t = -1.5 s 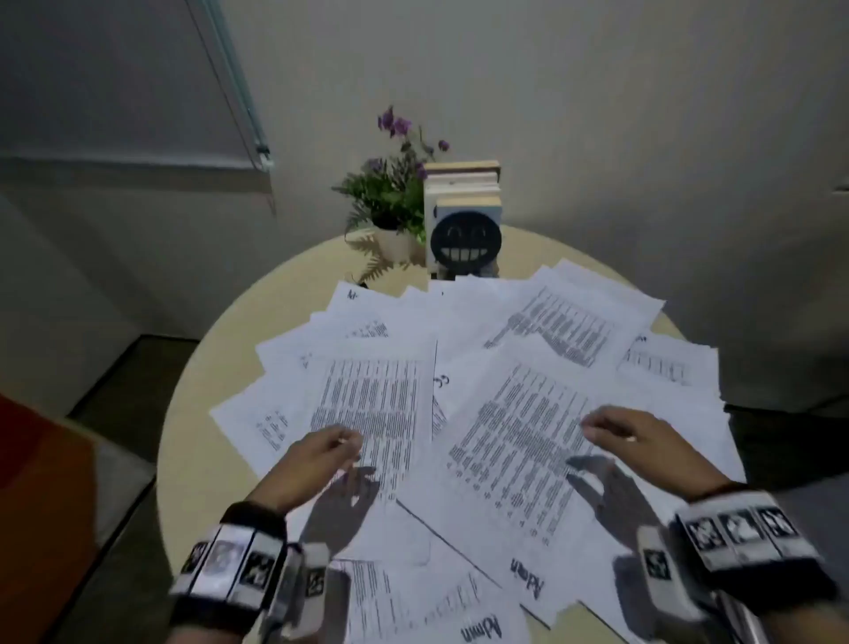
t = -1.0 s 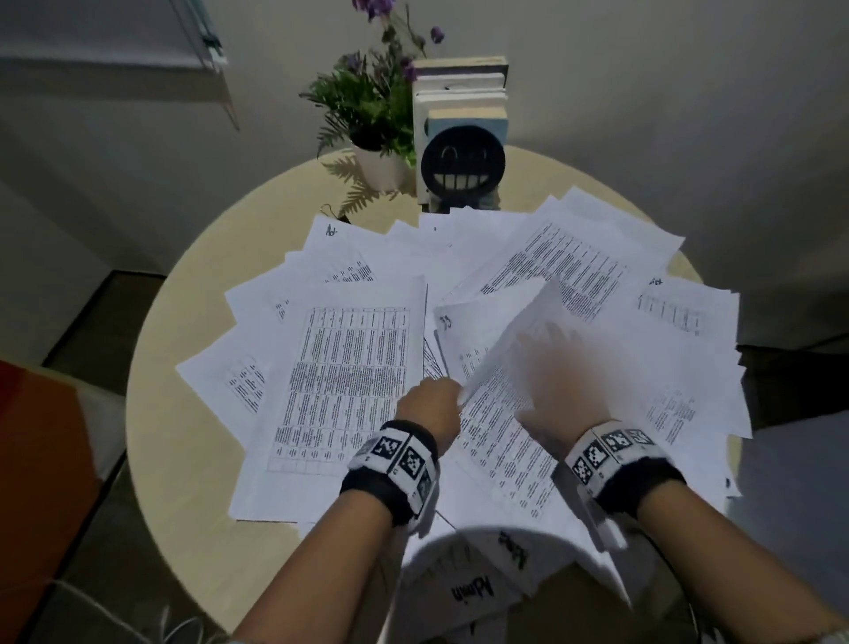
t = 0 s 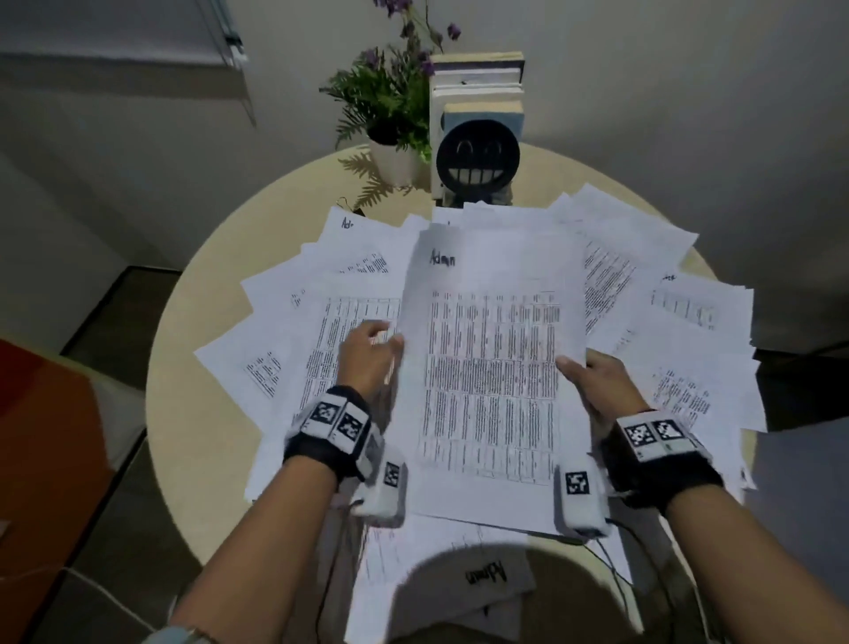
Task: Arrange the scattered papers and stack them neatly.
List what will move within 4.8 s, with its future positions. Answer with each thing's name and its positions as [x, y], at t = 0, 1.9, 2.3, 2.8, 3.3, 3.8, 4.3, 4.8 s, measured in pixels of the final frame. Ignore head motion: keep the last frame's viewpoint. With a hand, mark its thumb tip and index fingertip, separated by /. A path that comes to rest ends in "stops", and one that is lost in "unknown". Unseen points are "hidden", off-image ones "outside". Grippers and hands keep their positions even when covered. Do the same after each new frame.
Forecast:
bunch of printed sheets marked Admin: [491, 377] [305, 208] [373, 391] [401, 384] [411, 436] [419, 426] [415, 350] [376, 352]
left hand: [401, 332]/[386, 328] [50, 56]/[55, 61] [265, 316]/[253, 313] [294, 356]/[294, 360] [366, 405]/[355, 405] [379, 402]/[362, 380] [341, 304]/[341, 297] [215, 270]/[289, 220]
right hand: [559, 359]/[562, 367] [489, 341]/[533, 325] [444, 420]/[458, 405] [559, 380]/[556, 385] [439, 357]/[464, 318] [476, 423]/[476, 384] [477, 337]/[482, 327] [438, 341]/[469, 300]

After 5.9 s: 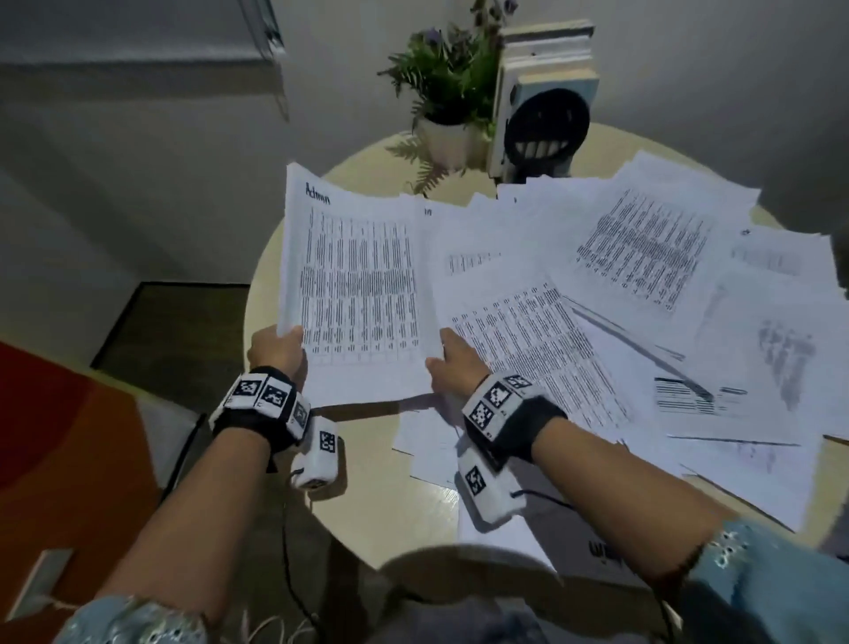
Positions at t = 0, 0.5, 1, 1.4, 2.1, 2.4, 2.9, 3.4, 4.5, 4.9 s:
bunch of printed sheets marked Admin: [358, 285] [355, 327] [341, 324] stops
bunch of printed sheets marked Admin: [642, 246] [642, 246] [642, 246] [660, 267] [701, 282] [617, 296] [688, 314] [677, 342] [676, 346] [658, 342]
left hand: [296, 327]/[290, 332] [342, 332]/[311, 299] [578, 299]/[584, 297] [574, 275]/[552, 281] [542, 293]/[498, 270] [542, 313]/[554, 312] [529, 365]/[467, 363] [494, 219]/[477, 239] [607, 301]/[593, 266] [602, 343]/[560, 350]
right hand: [432, 357]/[429, 344] [558, 330]/[575, 311] [669, 311]/[662, 318] [696, 316]/[731, 298] [770, 275]/[754, 277] [673, 287]/[663, 284] [765, 315]/[754, 316] [747, 349]/[733, 334] [709, 292]/[699, 302] [704, 385]/[702, 390]

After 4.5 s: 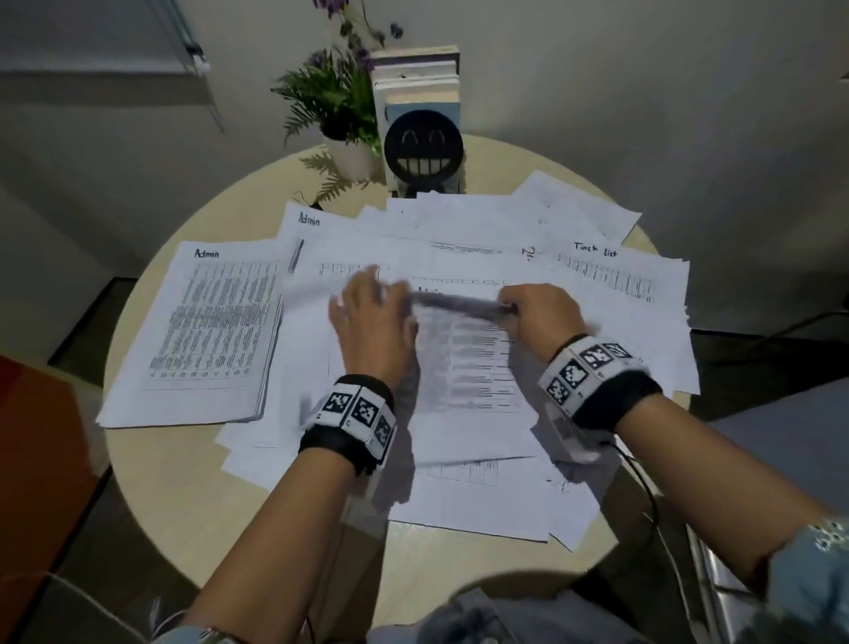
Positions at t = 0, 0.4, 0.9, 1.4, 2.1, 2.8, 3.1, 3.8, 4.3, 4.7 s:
bunch of printed sheets marked Admin: [464, 359] [478, 355] [508, 198] [430, 273] [255, 245] [230, 332] [209, 329] stops
bunch of printed sheets marked Admin: [318, 325] [318, 325] [318, 325] [318, 325] [318, 325] [318, 325] [318, 325] [474, 338] [425, 336] [419, 357]
left hand: [410, 312]/[402, 278] [424, 353]/[402, 359] [401, 247]/[398, 232] [348, 205]/[321, 178] [154, 261]/[170, 261] [182, 342]/[133, 337] [268, 330]/[258, 308] [370, 336]/[368, 326] [341, 351]/[345, 355] [330, 356]/[334, 359]
right hand: [510, 308]/[503, 318] [530, 400]/[528, 406] [546, 255]/[558, 244] [477, 236]/[489, 219] [294, 296]/[311, 273] [260, 373]/[290, 342] [404, 347]/[446, 337] [569, 335]/[565, 340] [512, 314]/[512, 305] [553, 289]/[539, 290]

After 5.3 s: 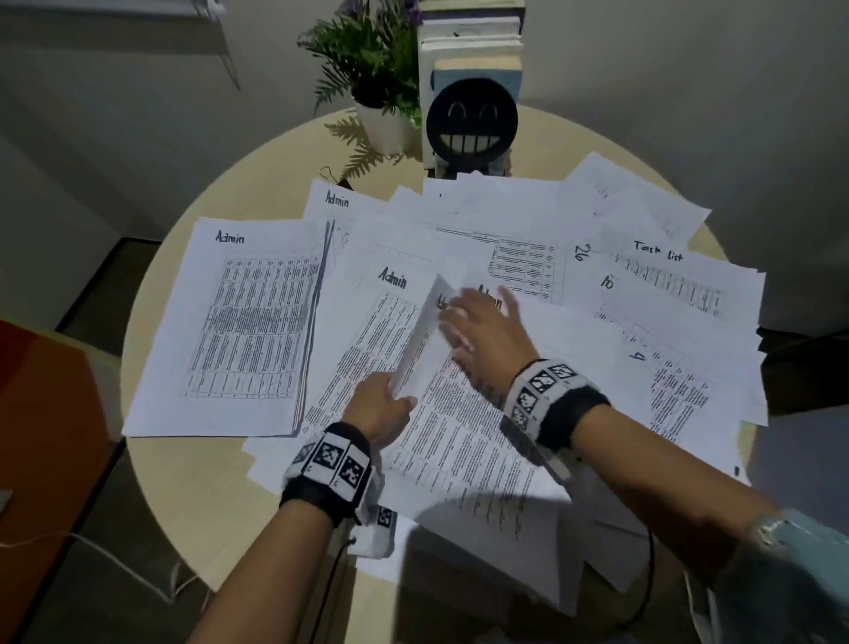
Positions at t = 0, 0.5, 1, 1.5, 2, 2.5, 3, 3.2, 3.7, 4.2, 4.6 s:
bunch of printed sheets marked Admin: [458, 432] [361, 344] [360, 365] [412, 318] [357, 376] [384, 293] [377, 262] [337, 180] [221, 299] [221, 331] [223, 333]
left hand: [415, 395]/[409, 392] [302, 351]/[288, 357] [333, 369]/[294, 359] [374, 309]/[370, 287] [263, 238]/[319, 192] [319, 246]/[332, 223] [336, 263]/[339, 262] [282, 237]/[269, 256] [167, 314]/[179, 305] [199, 353]/[151, 351] [338, 338]/[341, 331]
right hand: [454, 351]/[437, 319] [459, 358]/[494, 360] [455, 369]/[447, 346] [504, 353]/[511, 346] [484, 327]/[525, 279] [497, 276]/[496, 292] [488, 232]/[498, 271] [454, 127]/[442, 157] [285, 351]/[298, 334] [275, 385]/[306, 352] [494, 372]/[503, 360]

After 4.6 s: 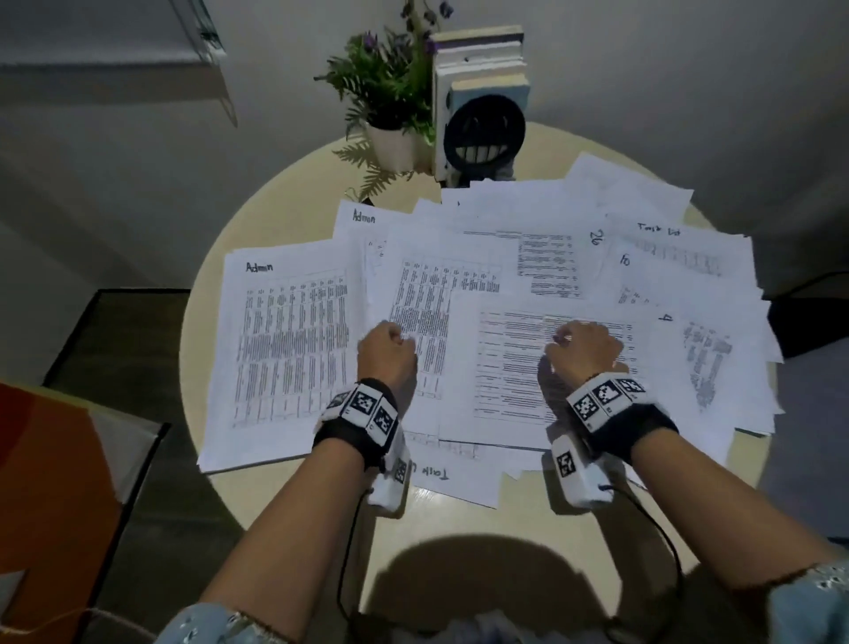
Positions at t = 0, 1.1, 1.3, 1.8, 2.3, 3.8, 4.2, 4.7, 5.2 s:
bunch of sheets with printed tables: [544, 372] [633, 354] [628, 358] [638, 333] [666, 348] [648, 258] [563, 223] [369, 309] [326, 329]
left hand: [407, 337]/[404, 331] [504, 398]/[458, 342] [491, 342]/[490, 350] [573, 404]/[627, 394] [569, 392]/[617, 386] [640, 177]/[547, 165] [474, 239]/[465, 259] [315, 306]/[295, 316] [233, 342]/[236, 360]
right hand: [552, 348]/[553, 338] [702, 356]/[688, 354] [682, 371]/[680, 375] [688, 350]/[699, 361] [716, 316]/[680, 336] [685, 218]/[717, 195] [702, 96]/[689, 102] [449, 311]/[442, 299] [438, 318]/[426, 325]

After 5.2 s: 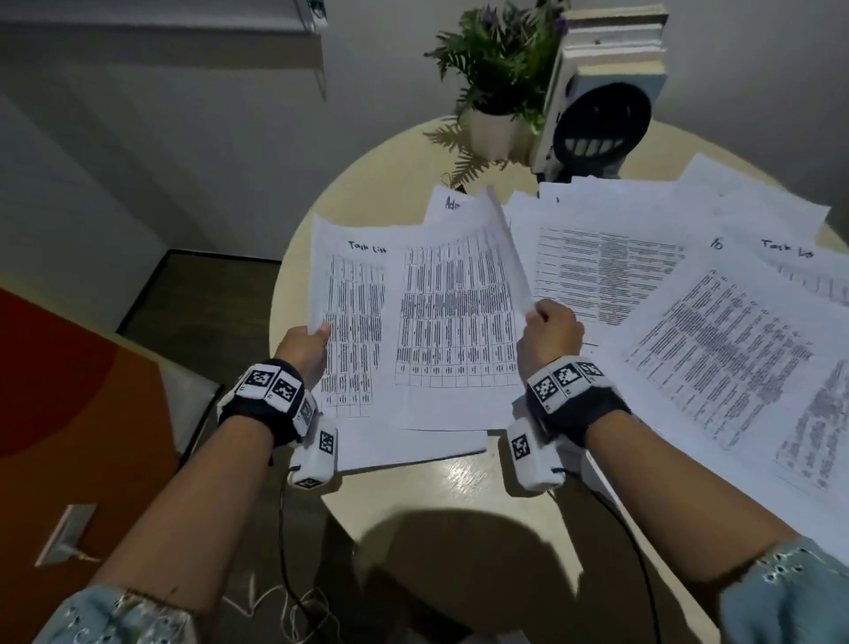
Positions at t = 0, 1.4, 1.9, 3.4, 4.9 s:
bunch of sheets with printed tables: [418, 319] [370, 327] stops
bunch of numbered printed sheets: [716, 356] [729, 350] [638, 348] [737, 379] [667, 365]
left hand: [328, 322]/[324, 339] [484, 311]/[487, 316] [537, 334]/[545, 342] [586, 293]/[537, 253] [625, 356]/[626, 320]
right hand: [540, 321]/[525, 327] [606, 389]/[649, 349] [637, 443]/[632, 456] [831, 406]/outside [717, 357]/[733, 347]

